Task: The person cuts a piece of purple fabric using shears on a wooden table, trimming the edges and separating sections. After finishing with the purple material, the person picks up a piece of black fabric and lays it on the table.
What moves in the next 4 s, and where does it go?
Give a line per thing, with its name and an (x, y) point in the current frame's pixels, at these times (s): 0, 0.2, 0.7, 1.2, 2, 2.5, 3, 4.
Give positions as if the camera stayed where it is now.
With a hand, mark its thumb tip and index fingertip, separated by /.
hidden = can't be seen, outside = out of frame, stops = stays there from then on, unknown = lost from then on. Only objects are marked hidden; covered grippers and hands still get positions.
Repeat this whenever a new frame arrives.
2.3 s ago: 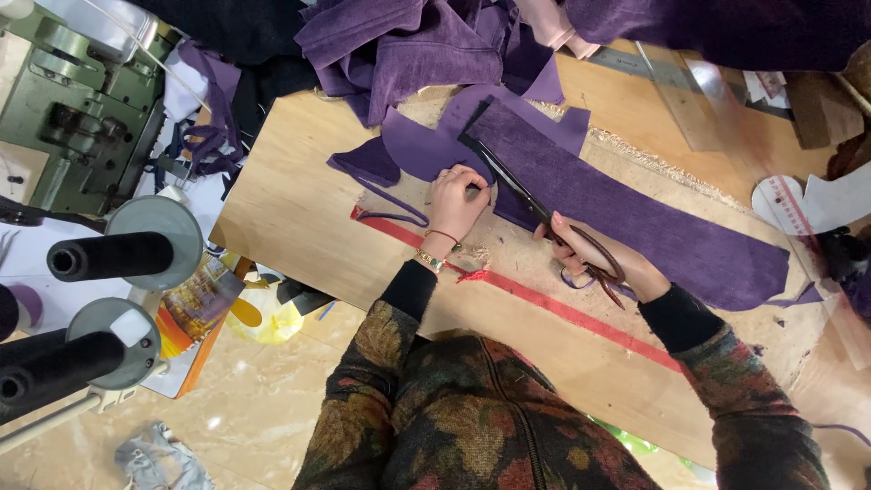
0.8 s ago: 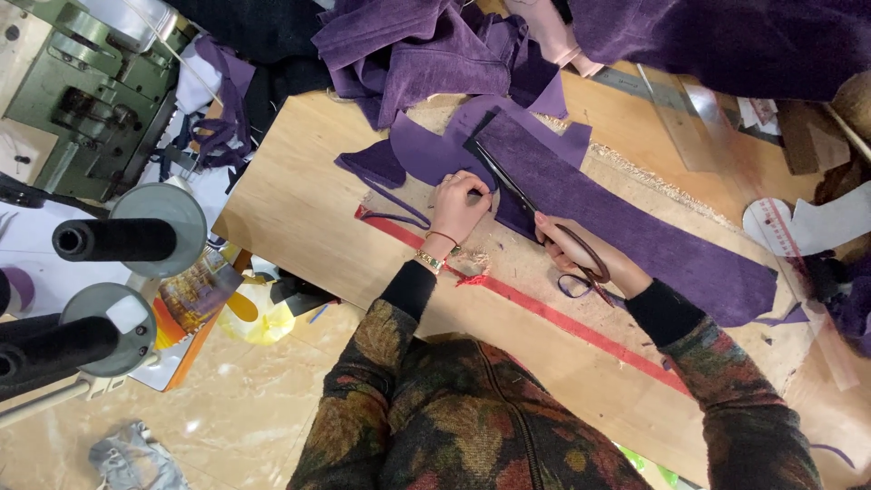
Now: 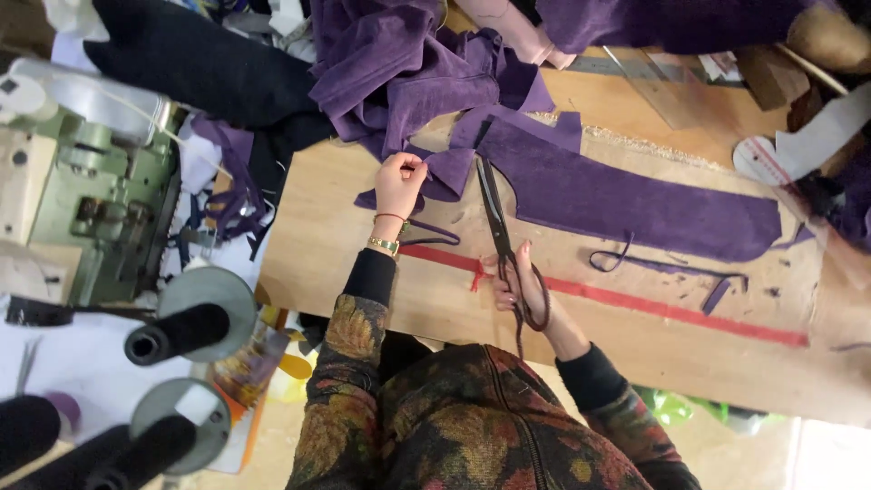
large tailor's shears: (502, 245) (477, 241) (445, 204) (439, 198) (441, 205) (450, 194) (457, 200) (697, 362)
left hand: (424, 166)/(419, 164) (420, 162)/(417, 162) (415, 161)/(413, 163) (415, 162)/(414, 164) (416, 166)/(414, 167) (416, 168)/(415, 168) (417, 169)/(415, 167) (591, 258)/(588, 237)
right hand: (528, 243)/(487, 264) (498, 239)/(457, 251) (457, 204)/(426, 210) (444, 187)/(419, 198) (450, 194)/(422, 210) (456, 179)/(430, 196) (470, 190)/(441, 206) (716, 387)/(670, 363)

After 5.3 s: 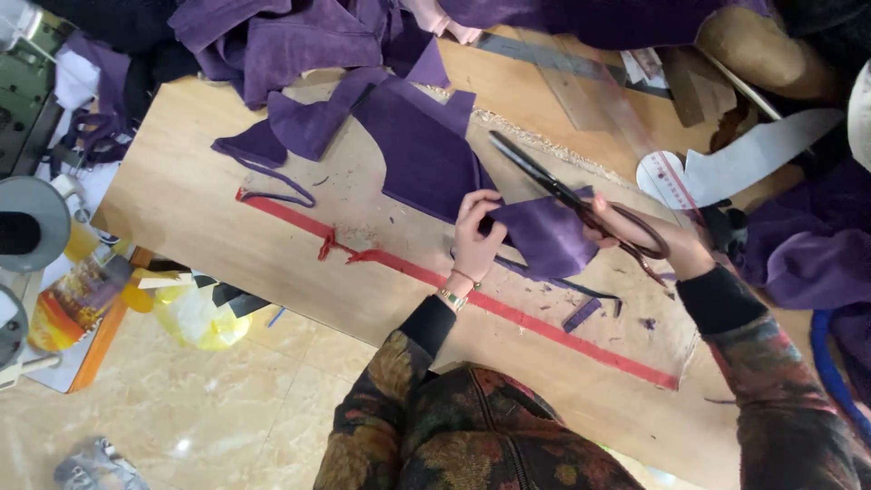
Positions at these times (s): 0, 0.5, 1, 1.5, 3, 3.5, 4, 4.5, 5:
large tailor's shears: (574, 201) (526, 194) (514, 183) (512, 177) (471, 145) (456, 136) (457, 136) (459, 137) (477, 147)
left hand: (497, 223)/(501, 213) (487, 232)/(486, 231) (490, 237)/(491, 230) stops
right hand: (596, 194)/(579, 227) (540, 186)/(535, 221) (517, 181)/(507, 195) (512, 168)/(510, 194) (468, 141)/(469, 161) (452, 130)/(462, 156) (450, 129)/(460, 159) (456, 133)/(479, 163) (478, 158)/(491, 166)

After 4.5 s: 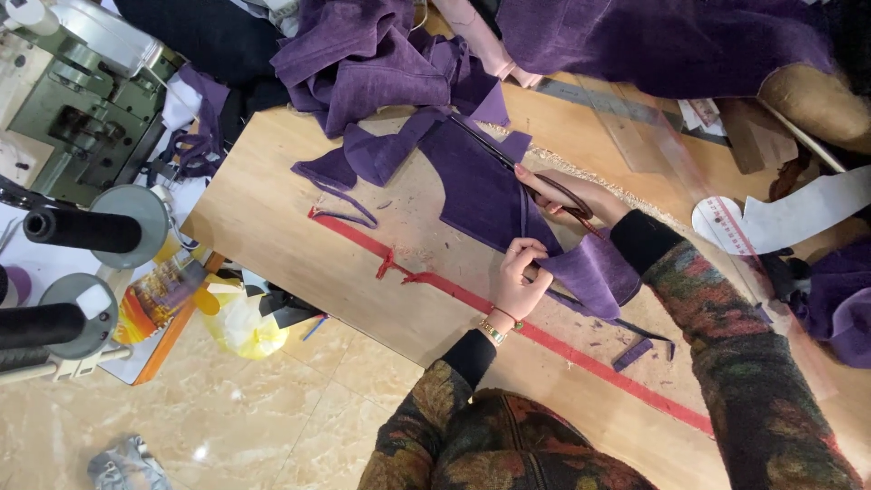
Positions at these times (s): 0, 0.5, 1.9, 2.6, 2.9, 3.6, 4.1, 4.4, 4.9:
large tailor's shears: (519, 170) (534, 180) (701, 298) stops
long purple fabric panel: (513, 215) (512, 218) (545, 240) (552, 213) (524, 208) (528, 213) (541, 213) (526, 222) (531, 194)
black fabric piece: hidden hidden hidden (563, 278) (546, 266) (518, 251) (562, 232) (536, 224) (496, 212)
small purple and black fabric scrap: (631, 354) (631, 354) (631, 354) (631, 354) (613, 358) (610, 348) stops
left hand: (544, 267)/(546, 264) (542, 270)/(544, 263) (530, 253)/(531, 247) (479, 215)/(482, 215) (478, 242)/(480, 231) (474, 229)/(482, 215) (483, 188)/(481, 185) (500, 149)/(495, 146) (547, 279)/(552, 268)
right hand: (514, 166)/(533, 196) (534, 191)/(544, 198) (648, 270)/(663, 267) (644, 281)/(643, 284) (627, 323)/(639, 313) (524, 267)/(548, 241) (602, 270)/(603, 259) (579, 294)/(578, 282) (652, 318)/(672, 305)

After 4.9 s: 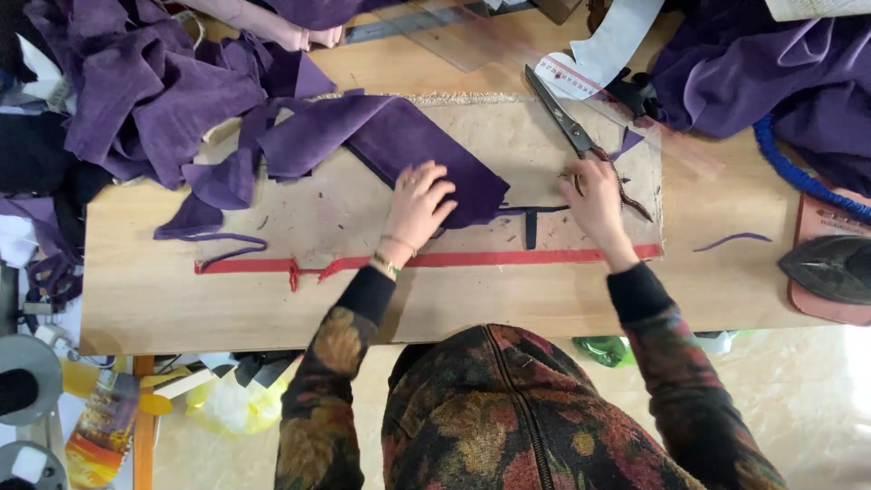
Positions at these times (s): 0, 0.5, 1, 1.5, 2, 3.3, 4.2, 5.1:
long purple fabric panel: (395, 133) (395, 134) (400, 135) (396, 139) (394, 138) (351, 213) (360, 217) (405, 165)
long thin purple fabric strip: (524, 210) (524, 210) (524, 210) (524, 210) (524, 210) (639, 143) (698, 182) (698, 182)
black fabric piece: (374, 166) (379, 168) (376, 164) (367, 160) (423, 162) (418, 197) (426, 201) (523, 167)
left hand: (453, 202)/(452, 189) (423, 204)/(424, 206) (428, 209)/(427, 209) (422, 214)/(425, 194) (394, 163)/(397, 153) (361, 181)/(362, 161) (341, 225)/(324, 208) (251, 209)/(250, 200)
right hand: (559, 184)/(568, 164) (595, 198)/(601, 182) (595, 199)/(600, 184) (477, 236)/(465, 212) (510, 171)/(504, 163) (656, 176)/(672, 159) (432, 152)/(441, 141) (576, 104)/(581, 89)

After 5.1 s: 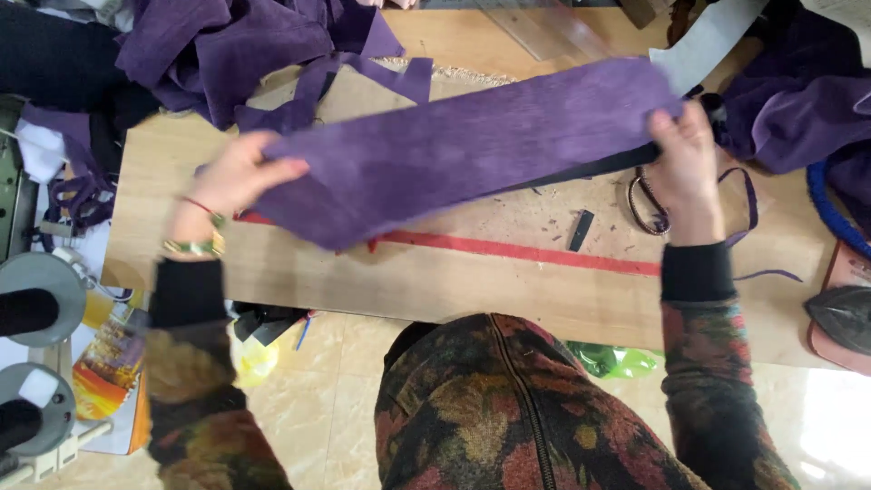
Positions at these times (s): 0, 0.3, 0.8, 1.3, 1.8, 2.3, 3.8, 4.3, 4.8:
large tailor's shears: (645, 201) (645, 201) (645, 201) (645, 201) (645, 201) (645, 201) (645, 201) (645, 201) (654, 156)
long purple fabric panel: (470, 147) (406, 160) (397, 165) (391, 174) (390, 170) (391, 170) (380, 172) (393, 169) (396, 171)
black fabric piece: (592, 169) (517, 192) (516, 197) (503, 200) (500, 198) (505, 198) (496, 199) (522, 197) (547, 198)
left hand: (307, 165)/(303, 156) (295, 142)/(272, 145) (266, 192)/(247, 180) (374, 208)/(355, 182) (357, 175)/(342, 152) (334, 193)/(320, 178) (214, 200)/(209, 214) (420, 213)/(409, 194) (547, 204)/(535, 178)
right hand: (652, 114)/(660, 100) (560, 163)/(568, 157) (560, 172)/(575, 154) (551, 183)/(537, 160) (550, 183)/(539, 159) (555, 185)/(551, 169) (554, 185)/(550, 171) (634, 205)/(644, 188) (663, 225)/(675, 180)

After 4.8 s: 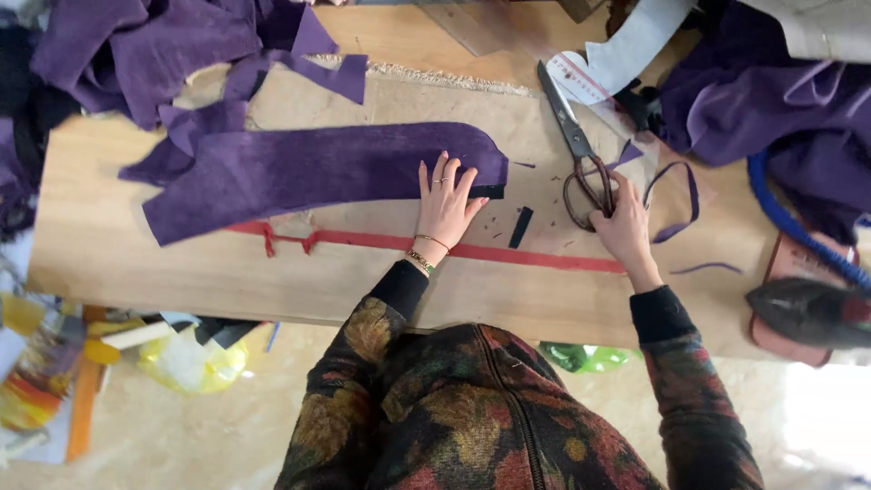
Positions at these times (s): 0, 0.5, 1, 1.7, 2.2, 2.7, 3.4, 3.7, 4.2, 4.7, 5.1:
large tailor's shears: (578, 147) (595, 195) (606, 176) (570, 169) (537, 170) (513, 172) (476, 177) (474, 178) (450, 182) (429, 182) (426, 183)
black fabric piece: (483, 192) (463, 191) (463, 190) (462, 189) (465, 188) (466, 188) stops
left hand: (486, 198)/(473, 171) (488, 206)/(486, 200) (491, 189)/(498, 192) (490, 189)/(494, 193) (493, 189)/(495, 193) (494, 189)/(497, 191) (499, 186)/(501, 190) (501, 185)/(503, 190) (504, 186)/(504, 191) stops
right hand: (601, 217)/(611, 172) (637, 212)/(598, 201) (629, 173)/(630, 196) (588, 169)/(565, 177) (548, 163)/(533, 181) (527, 172)/(514, 181) (482, 169)/(484, 183) (481, 174)/(488, 186) (453, 180)/(471, 186) (431, 179)/(441, 186) (423, 180)/(440, 190)

